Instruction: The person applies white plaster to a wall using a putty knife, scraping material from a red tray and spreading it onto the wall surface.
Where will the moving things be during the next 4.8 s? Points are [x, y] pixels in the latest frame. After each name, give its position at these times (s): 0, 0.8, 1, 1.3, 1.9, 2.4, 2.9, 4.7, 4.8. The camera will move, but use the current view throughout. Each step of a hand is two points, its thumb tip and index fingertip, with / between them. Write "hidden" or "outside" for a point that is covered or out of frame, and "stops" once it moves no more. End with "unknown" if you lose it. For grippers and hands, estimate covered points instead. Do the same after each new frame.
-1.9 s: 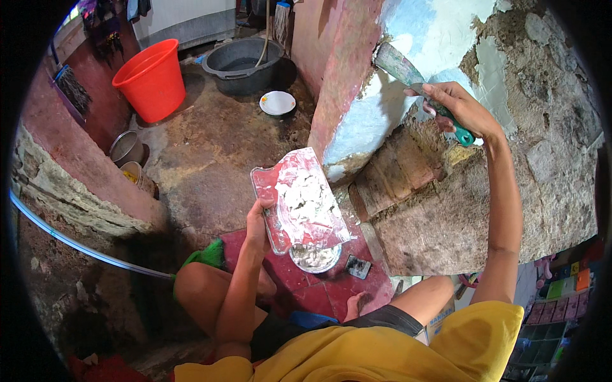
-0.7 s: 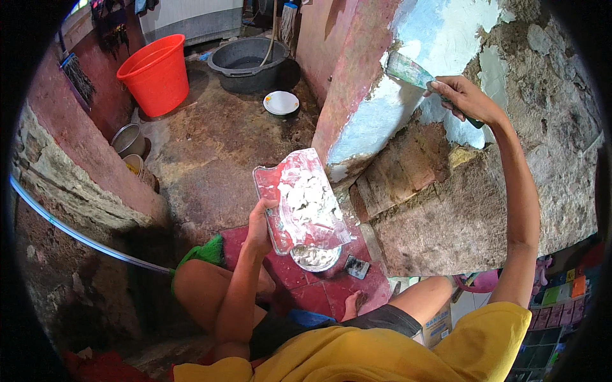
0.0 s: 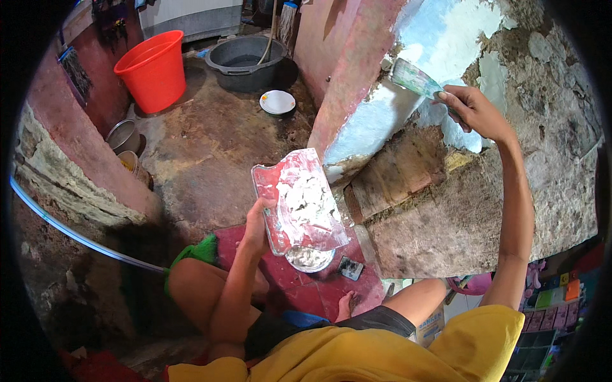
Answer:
putty knife with green handle: [433, 90] [401, 76] [409, 77] [413, 78] [415, 84] [422, 100] [404, 76] [382, 60] [376, 54]
right hand: [444, 95]/[440, 102] [426, 92]/[417, 80] [435, 95]/[419, 75] [440, 97]/[420, 75] [436, 107]/[420, 83] [440, 124]/[426, 98] [433, 96]/[420, 79] [405, 61]/[400, 60] [397, 56]/[397, 51]

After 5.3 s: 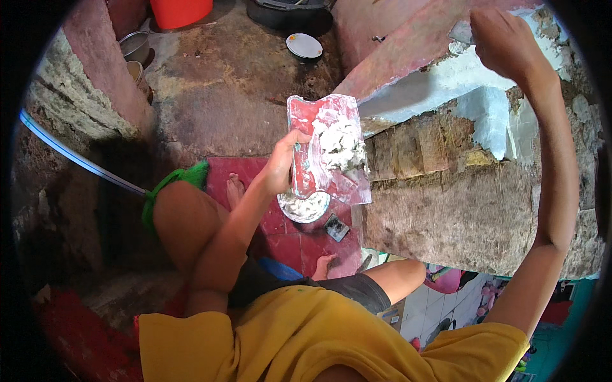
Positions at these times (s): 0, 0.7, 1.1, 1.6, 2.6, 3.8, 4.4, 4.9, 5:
putty knife with green handle: [465, 33] [470, 78] [471, 102] [392, 156] [400, 173] [398, 215] [385, 214] [381, 203] [385, 198]
red plaster tray: [329, 149] [330, 149] [328, 148] [336, 151] [341, 159] [332, 146] [327, 162] [331, 170] [332, 172]
left hand: [308, 137]/[327, 135] [307, 136]/[326, 134] [307, 134]/[329, 134] [301, 136]/[319, 129] [312, 145]/[326, 138] [303, 149]/[316, 143] [301, 164]/[313, 159] [310, 167]/[317, 164] [314, 164]/[321, 161]
right hand: [487, 30]/[482, 25] [471, 44]/[465, 37] [489, 124]/[488, 117] [401, 171]/[396, 155] [403, 187]/[400, 171] [408, 224]/[404, 201] [392, 219]/[386, 199] [388, 206]/[381, 189] [391, 203]/[385, 186]

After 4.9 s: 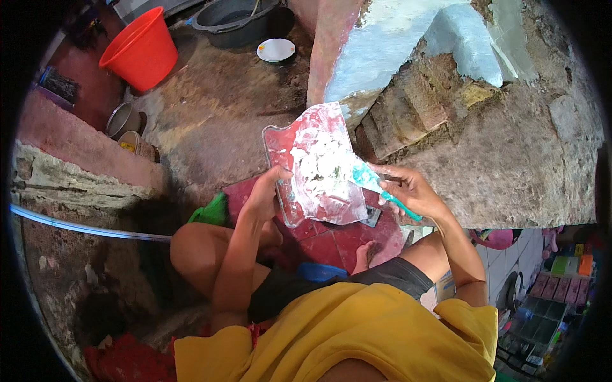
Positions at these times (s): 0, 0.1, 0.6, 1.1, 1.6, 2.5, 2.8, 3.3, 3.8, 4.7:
putty knife with green handle: [375, 183] [376, 177] [367, 171] [370, 180] [377, 185] [369, 187] [398, 200] [384, 206] [386, 183] [387, 174]
red plaster tray: [315, 166] [315, 169] [314, 165] [310, 166] [301, 163] [298, 157] [294, 155] [303, 162] [317, 180] [314, 183]
left hand: [289, 173]/[302, 165] [290, 169]/[304, 160] [276, 162]/[297, 148] [269, 163]/[292, 146] [261, 163]/[282, 147] [254, 162]/[275, 143] [258, 165]/[277, 146] [270, 174]/[289, 157] [284, 175]/[304, 165] [285, 171]/[302, 165]
right hand: [383, 185]/[372, 168] [384, 180]/[374, 163] [393, 187]/[372, 177] [390, 196]/[373, 188] [401, 202]/[383, 193] [385, 197]/[377, 187] [409, 205]/[400, 183] [393, 212]/[387, 187] [397, 192]/[388, 170] [394, 186]/[387, 161]

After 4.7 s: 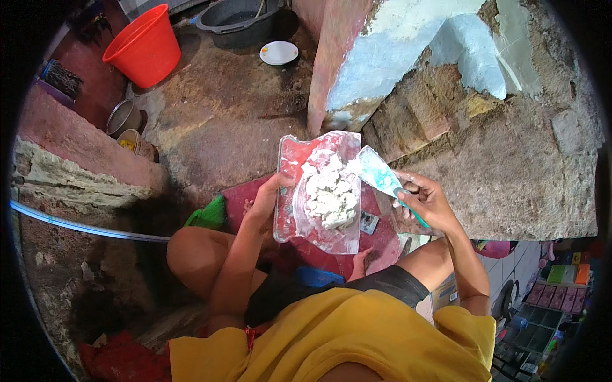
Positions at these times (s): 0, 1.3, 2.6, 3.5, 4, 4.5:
putty knife with green handle: [392, 185] [407, 18] [402, 15] [396, 21] [396, 17] [403, 13]
red plaster tray: [319, 192] [304, 168] stops
left hand: [291, 180]/[307, 174] [271, 170]/[289, 155] [274, 174]/[291, 162] stops
right hand: [399, 198]/[392, 173] [410, 53]/[408, 23] [394, 48]/[402, 17] [388, 51]/[398, 23] [385, 49]/[395, 21] [399, 44]/[407, 16]

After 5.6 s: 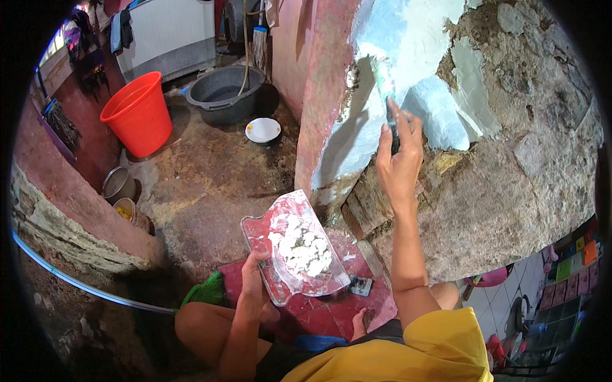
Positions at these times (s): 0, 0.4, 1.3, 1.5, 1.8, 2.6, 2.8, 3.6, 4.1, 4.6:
putty knife with green handle: [388, 97] [377, 107] [366, 108] [369, 85] [368, 132] [353, 249] [358, 258] [389, 244] [378, 269] [395, 271]
red plaster tray: [294, 247] [294, 247] [295, 247] [295, 247] [294, 245] [292, 251] [289, 246] [301, 235] [308, 250] [314, 240]
left hand: [267, 253]/[282, 237] [266, 253]/[280, 238] [267, 253]/[281, 239] [267, 253]/[280, 240] [267, 252]/[280, 235] [253, 252]/[272, 234] [247, 251]/[265, 231] [262, 240]/[280, 223] [270, 244]/[297, 230] [284, 247]/[295, 233]
right hand: [391, 127]/[393, 99] [375, 135]/[380, 109] [366, 136]/[369, 112] [368, 115]/[373, 88] [370, 160]/[371, 137] [373, 259]/[358, 249] [379, 267]/[367, 258] [398, 256]/[394, 246] [388, 267]/[376, 264] [405, 286]/[400, 261]

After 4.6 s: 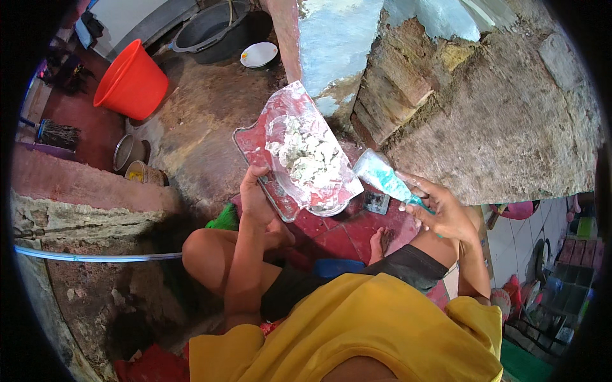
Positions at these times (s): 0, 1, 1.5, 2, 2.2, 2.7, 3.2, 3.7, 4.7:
putty knife with green handle: [396, 187] [392, 182] [379, 162] [381, 145] [369, 121] [380, 22] outside outside outside
red plaster tray: [297, 154] [312, 167] [319, 177] [313, 171] [306, 162] [286, 122] [289, 131] [290, 135] [290, 136]
left hand: [263, 166]/[277, 149] [281, 179]/[302, 160] [293, 180]/[308, 169] [280, 172]/[297, 162] [274, 164]/[290, 150] [252, 132]/[274, 109] [259, 139]/[281, 119] [261, 143]/[284, 122] [260, 144]/[287, 125]
right hand: [408, 208]/[402, 175] [401, 199]/[395, 171] [394, 178]/[385, 151] [393, 165]/[383, 136] [391, 144]/[379, 120] [382, 19]/[377, 22] outside/[374, 5] outside outside

